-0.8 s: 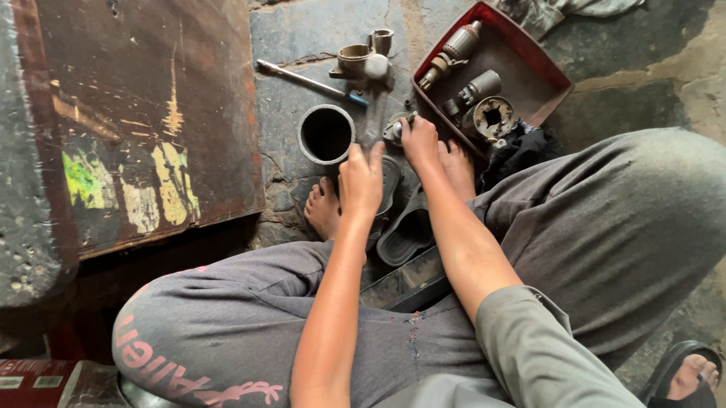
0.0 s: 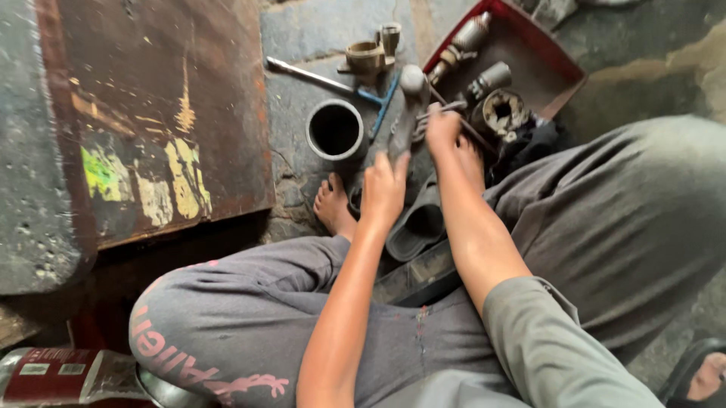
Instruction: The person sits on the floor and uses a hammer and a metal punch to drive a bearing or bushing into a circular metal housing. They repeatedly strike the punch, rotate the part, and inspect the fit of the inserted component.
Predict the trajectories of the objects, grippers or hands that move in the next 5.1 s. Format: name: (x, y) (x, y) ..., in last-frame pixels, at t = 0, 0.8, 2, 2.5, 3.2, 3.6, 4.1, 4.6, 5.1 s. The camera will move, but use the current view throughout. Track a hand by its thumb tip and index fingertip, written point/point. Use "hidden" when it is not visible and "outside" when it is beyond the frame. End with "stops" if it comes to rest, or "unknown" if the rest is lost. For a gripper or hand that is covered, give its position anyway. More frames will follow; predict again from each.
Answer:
hammer with dark handle: (398, 125) (381, 122) (397, 124) (387, 127) outside outside hidden hidden hidden
steel punch rod: (442, 110) (416, 118) (418, 120) (452, 123) (315, 21) outside outside outside outside
left hand: (406, 155)/(391, 162) (389, 154)/(371, 165) (405, 155)/(388, 163) (393, 149)/(377, 161) (22, 66)/outside outside outside outside outside
right hand: (432, 96)/(428, 108) (404, 113)/(414, 115) (410, 113)/(416, 112) (463, 100)/(450, 105) (307, 30)/(301, 31) (259, 2)/outside (278, 17)/outside (279, 78)/outside (328, 42)/outside

